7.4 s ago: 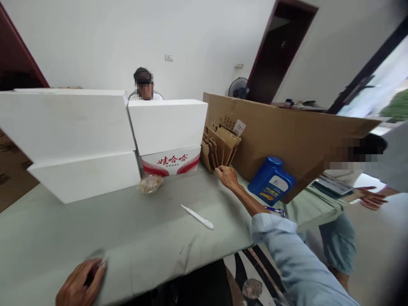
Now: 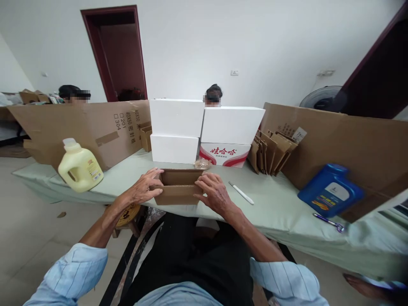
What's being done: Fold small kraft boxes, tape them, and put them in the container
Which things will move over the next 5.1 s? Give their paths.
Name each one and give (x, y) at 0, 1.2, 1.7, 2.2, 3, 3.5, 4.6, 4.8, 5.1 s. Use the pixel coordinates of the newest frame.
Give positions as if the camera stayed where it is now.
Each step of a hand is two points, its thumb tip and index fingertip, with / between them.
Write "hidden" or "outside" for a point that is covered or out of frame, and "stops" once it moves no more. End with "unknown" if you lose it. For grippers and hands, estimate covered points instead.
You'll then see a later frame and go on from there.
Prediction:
small kraft box: (179, 187) (183, 186) (181, 187) (181, 186) (191, 190) (185, 185) (180, 187) stops
white utility knife: (242, 194) (242, 194) (242, 194) (242, 194) (242, 194) (235, 189) (195, 183) stops
left hand: (160, 190)/(163, 191) (155, 200)/(160, 180) (155, 198)/(159, 181) (153, 197)/(156, 179) (165, 204)/(169, 173) (167, 202)/(166, 174) stops
right hand: (194, 193)/(193, 187) (197, 196)/(204, 176) (191, 194)/(193, 178) (198, 195)/(204, 177) (212, 181)/(204, 192) (234, 190)/(236, 191) (195, 183)/(195, 185) stops

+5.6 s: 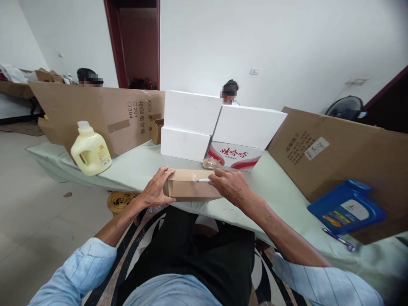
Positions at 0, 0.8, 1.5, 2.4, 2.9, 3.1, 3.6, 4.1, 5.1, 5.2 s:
white utility knife: (208, 180) (230, 198) (242, 205) stops
left hand: (173, 199)/(177, 171) (169, 200)/(173, 175) (173, 201)/(180, 175) (175, 198)/(183, 176) (177, 191)/(181, 175) (179, 186)/(182, 174) (189, 182)/(190, 180) (190, 181)/(190, 183) (191, 181)/(189, 186) (192, 181)/(190, 187)
right hand: (215, 179)/(214, 183) (237, 191)/(232, 189) (198, 189)/(198, 185) (198, 185)/(198, 185) (200, 186)/(199, 189) (201, 181)/(199, 185) stops

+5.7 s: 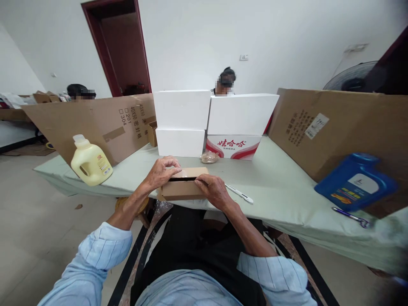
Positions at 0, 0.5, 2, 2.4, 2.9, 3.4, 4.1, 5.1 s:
left hand: (181, 169)/(177, 172) (187, 172)/(183, 172) (187, 181)/(186, 181) (185, 176)/(185, 182) (185, 176)/(183, 179) (184, 162)/(180, 166) (189, 156)/(187, 161) (192, 159)/(188, 163)
right hand: (197, 181)/(195, 185) (196, 184)/(195, 188) (196, 186)/(194, 190) (196, 185)/(194, 174) (195, 186)/(192, 178) (196, 186)/(192, 178) (193, 169)/(190, 164) (186, 162)/(187, 161)

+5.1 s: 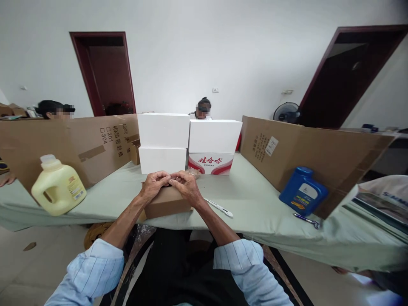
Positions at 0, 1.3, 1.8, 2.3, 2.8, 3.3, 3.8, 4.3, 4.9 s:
small kraft box: (166, 199) (168, 209) (167, 207) (168, 199) (165, 198) (166, 197) (173, 199) (173, 199) (179, 193)
strip of clear tape: hidden hidden hidden (168, 179) (167, 173) (185, 165) (195, 171) (195, 173) hidden
left hand: (175, 177)/(171, 181) (167, 181)/(166, 182) (167, 185)/(166, 183) (171, 178)/(169, 181) (170, 170)/(167, 173) (187, 164)/(184, 166) (195, 172)/(194, 175) (195, 173)/(194, 176) (197, 178)/(197, 173)
right hand: (169, 180)/(170, 179) (169, 188)/(170, 187) (168, 187)/(170, 188) (174, 184)/(174, 183) (176, 195)/(177, 193) (174, 202)/(179, 201) (172, 207)/(179, 204) (172, 205)/(176, 205) (180, 199)/(185, 202)

